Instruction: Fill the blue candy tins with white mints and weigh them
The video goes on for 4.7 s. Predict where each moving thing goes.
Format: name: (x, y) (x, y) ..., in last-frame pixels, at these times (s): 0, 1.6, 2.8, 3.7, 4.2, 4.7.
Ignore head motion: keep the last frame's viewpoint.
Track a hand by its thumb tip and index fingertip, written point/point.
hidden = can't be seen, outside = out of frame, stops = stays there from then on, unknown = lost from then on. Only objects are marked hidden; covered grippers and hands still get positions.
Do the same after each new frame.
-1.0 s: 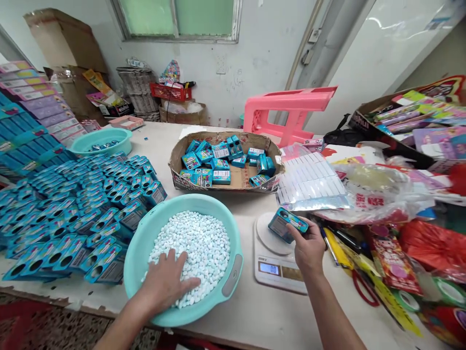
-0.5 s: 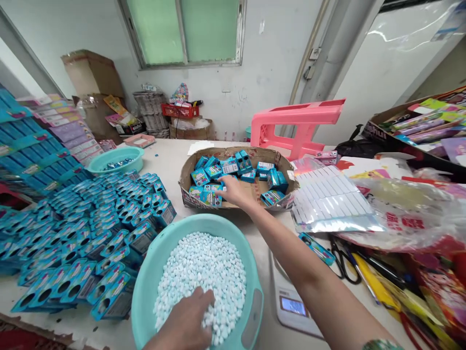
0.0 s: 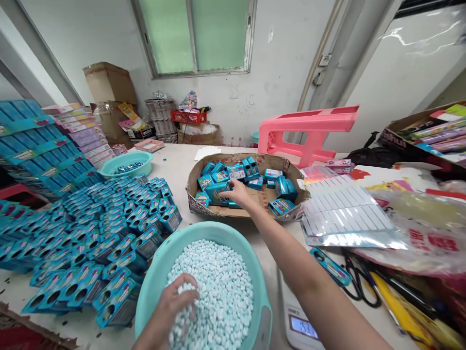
blue candy tin: (218, 193) (205, 318) (220, 285) (241, 285) (230, 277) (214, 306)
left hand: (199, 289)/(195, 289) (200, 276)/(201, 276) (199, 254)/(199, 262) (211, 263)/(210, 264) (208, 339)/(215, 317) (190, 263)/(188, 263)
right hand: (219, 195)/(225, 189) (218, 334)/(208, 301) (209, 306)/(217, 281) (236, 302)/(244, 274) (228, 290)/(235, 269) (207, 324)/(215, 299)

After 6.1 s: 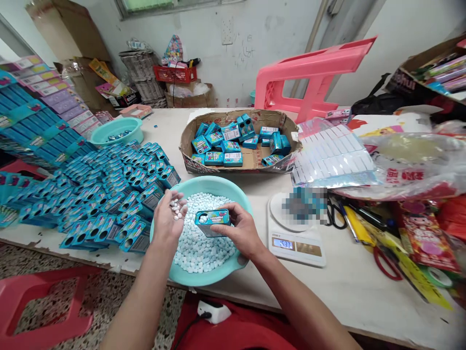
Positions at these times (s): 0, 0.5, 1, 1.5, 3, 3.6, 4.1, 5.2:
blue candy tin: (304, 203) (304, 203) (304, 203) (255, 201) (178, 179) hidden hidden hidden
blue candy tin: (213, 221) (294, 271) (277, 272) (277, 272) (306, 216) (302, 205) (294, 199) (214, 220)
left hand: (179, 190)/(180, 196) (211, 213)/(209, 213) (217, 215)/(216, 218) (228, 195)/(224, 203) (191, 185)/(187, 179) (219, 239)/(215, 242) (194, 207)/(197, 211) (195, 184)/(199, 191)
right hand: (211, 228)/(219, 213) (300, 286)/(305, 263) (311, 237)/(333, 223) (259, 212)/(262, 200) (307, 222)/(313, 215) (338, 212)/(341, 207) (293, 201)/(301, 193) (208, 229)/(215, 215)

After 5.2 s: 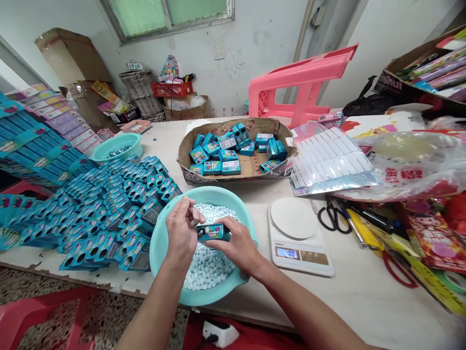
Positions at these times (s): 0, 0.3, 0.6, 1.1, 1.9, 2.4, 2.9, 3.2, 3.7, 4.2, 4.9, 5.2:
blue candy tin: (212, 232) (213, 232) (218, 230) (302, 207) (307, 210) (307, 210) (278, 206) (229, 226) (276, 213) (299, 213) stops
left hand: (190, 198)/(195, 204) (194, 201)/(199, 207) (215, 222)/(213, 214) (196, 247)/(194, 244) (191, 241)/(188, 241) (199, 248)/(196, 247) (197, 233)/(203, 232) (201, 219)/(211, 218) (213, 255)/(212, 242) (210, 259)/(208, 247) (212, 262)/(211, 249) (213, 263)/(212, 252)
right hand: (207, 243)/(212, 228) (208, 243)/(213, 227) (213, 240)/(218, 226) (303, 211)/(310, 202) (246, 247)/(247, 243) (279, 255)/(282, 255) (279, 214)/(283, 201) (236, 229)/(228, 217) (279, 221)/(283, 209) (314, 219)/(322, 205) (351, 233)/(344, 230) (339, 229)/(334, 226)

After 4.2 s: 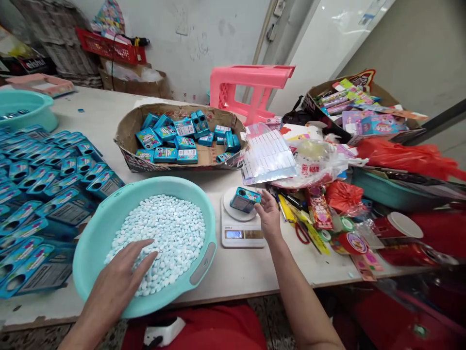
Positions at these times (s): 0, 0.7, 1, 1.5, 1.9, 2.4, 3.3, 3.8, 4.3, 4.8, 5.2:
blue candy tin: (245, 200) (245, 201) (245, 201) (236, 197) (187, 211) (195, 210) (248, 200) (248, 199) (248, 199) (245, 193) (105, 211)
left hand: (155, 257)/(154, 244) (157, 259)/(158, 245) (158, 260)/(159, 248) (154, 244)/(159, 236) (159, 207)/(167, 208) (150, 226)/(155, 221) (159, 262)/(158, 247) (159, 263)/(161, 248) (160, 262)/(161, 248) (153, 257)/(155, 239) (103, 221)/(97, 202)
right hand: (256, 205)/(262, 192) (279, 213)/(275, 211) (272, 211)/(269, 209) (235, 205)/(242, 193) (187, 219)/(185, 204) (191, 221)/(196, 203) (250, 200)/(256, 194) (282, 209)/(278, 207) (273, 206)/(270, 205) (239, 199)/(246, 191) (177, 211)/(180, 189)

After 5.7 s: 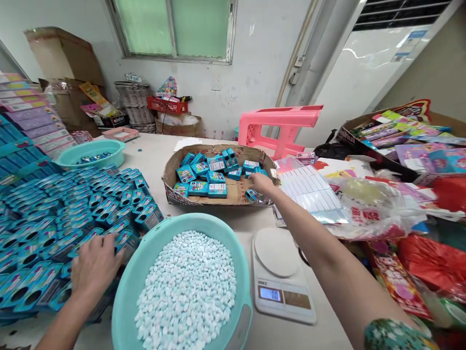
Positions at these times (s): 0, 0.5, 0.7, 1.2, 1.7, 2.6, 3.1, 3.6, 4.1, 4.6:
blue candy tin: hidden hidden (243, 183) (196, 248) (240, 239) (203, 285) (198, 287) (197, 289) (208, 286) (220, 277)
left hand: (127, 243)/(119, 242) (164, 282)/(166, 273) (162, 281)/(165, 272) (190, 268)/(189, 243) (233, 265)/(234, 250) (171, 261)/(174, 259) (173, 249)/(175, 252) (185, 254)/(187, 258) (173, 258)/(178, 259) (207, 321)/(206, 306)

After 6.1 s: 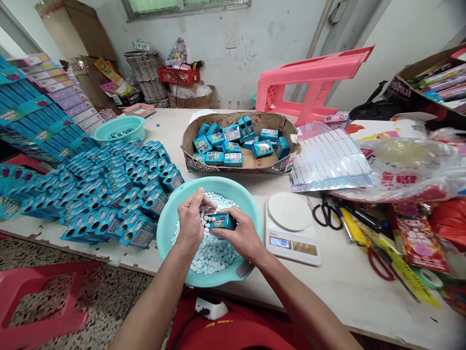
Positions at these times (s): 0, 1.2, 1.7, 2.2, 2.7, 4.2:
blue candy tin: (220, 222) (238, 217) (217, 226) (216, 223) (280, 211) (292, 196)
left hand: (204, 190)/(209, 204) (226, 253)/(221, 249) (192, 192)/(195, 197) (188, 187)/(197, 205) (210, 240)/(206, 229) (210, 256)/(215, 250)
right hand: (212, 230)/(215, 216) (235, 223)/(239, 208) (213, 233)/(216, 219) (209, 233)/(212, 218) (279, 212)/(283, 199) (213, 152)/(217, 135)

